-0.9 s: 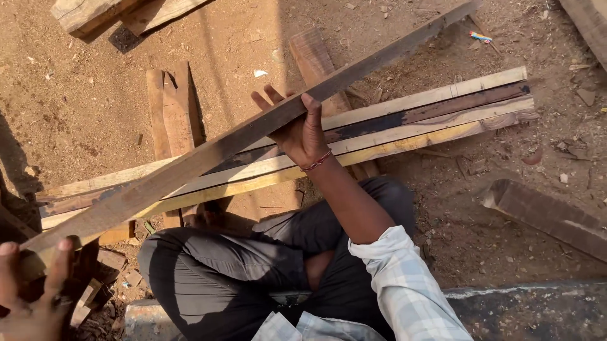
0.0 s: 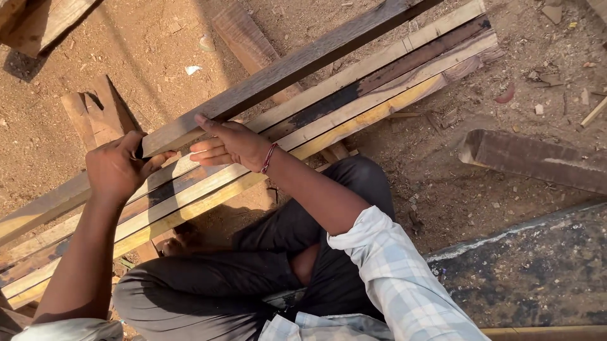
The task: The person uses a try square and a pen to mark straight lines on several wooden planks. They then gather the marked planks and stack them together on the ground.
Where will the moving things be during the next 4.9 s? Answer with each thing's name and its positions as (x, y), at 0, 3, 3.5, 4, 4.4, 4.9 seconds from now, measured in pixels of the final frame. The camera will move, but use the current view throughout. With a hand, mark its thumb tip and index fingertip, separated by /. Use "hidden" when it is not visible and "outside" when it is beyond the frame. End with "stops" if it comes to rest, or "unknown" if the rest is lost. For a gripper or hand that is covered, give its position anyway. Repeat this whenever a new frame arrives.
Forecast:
dark grey-brown wooden plank: (194, 124) (237, 133) stops
right hand: (203, 119)/(199, 131) (389, 16)/outside outside (488, 14)/outside (482, 12)/outside unknown

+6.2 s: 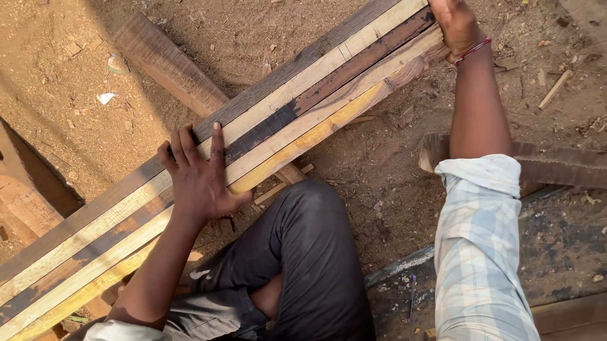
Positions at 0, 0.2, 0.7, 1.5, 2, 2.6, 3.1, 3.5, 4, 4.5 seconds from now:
pale speckled wooden plank: hidden hidden hidden hidden hidden hidden hidden outside outside (54, 157)
left hand: (255, 189)/(213, 124) (254, 192)/(212, 126) (178, 174)/(146, 168) (154, 171)/(125, 184) (180, 191)/(181, 178) (163, 219)/(158, 197) outside outside (17, 178)/outside outside/(108, 317)
right hand: (443, 11)/outside (404, 11)/outside (232, 161)/(218, 112) (225, 147)/(209, 96) (222, 147)/(206, 95) (216, 145)/(200, 93) (210, 141)/(192, 90) (202, 139)/(186, 88) (217, 136)/(198, 87) (225, 137)/(203, 81)

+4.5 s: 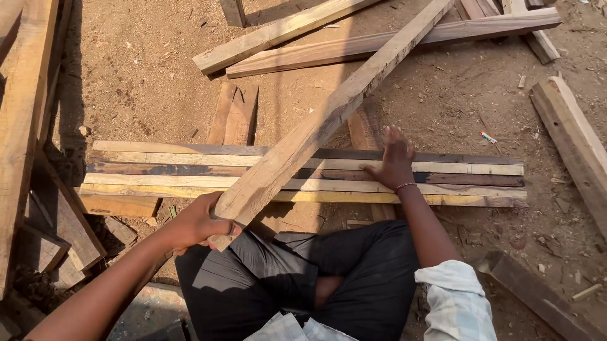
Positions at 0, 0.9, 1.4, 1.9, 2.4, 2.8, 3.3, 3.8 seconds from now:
pale speckled wooden plank: (343, 99) (324, 103) (299, 115) (287, 139) (302, 147) (335, 151) (345, 156) (320, 159)
left hand: (236, 226)/(238, 206) (195, 260)/(199, 224) (86, 154)/(79, 148) (203, 137)/(173, 112) (323, 145)/(302, 140) (338, 151)/(307, 154) (333, 157)/(296, 166) (335, 158)/(305, 163)
right hand: (361, 166)/(385, 128) (345, 82)/(337, 79) (325, 113)/(305, 100) (302, 148)/(295, 127) (368, 132)/(374, 119) (424, 142)/(432, 151) (420, 146)/(430, 150) (421, 149)/(430, 156)

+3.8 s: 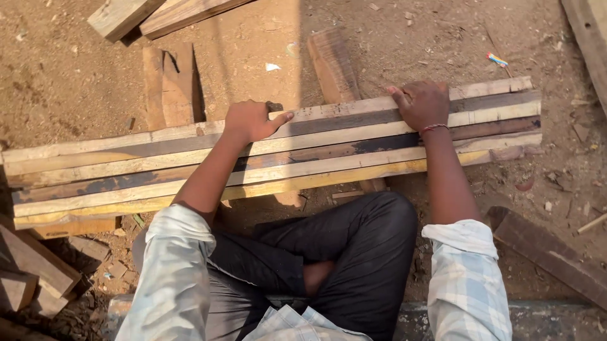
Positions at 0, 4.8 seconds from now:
pale speckled wooden plank: (277, 117) (299, 133)
left hand: (292, 115)/(261, 125) (89, 159)/(84, 154)
right hand: (390, 88)/(403, 94) (501, 104)/(526, 86)

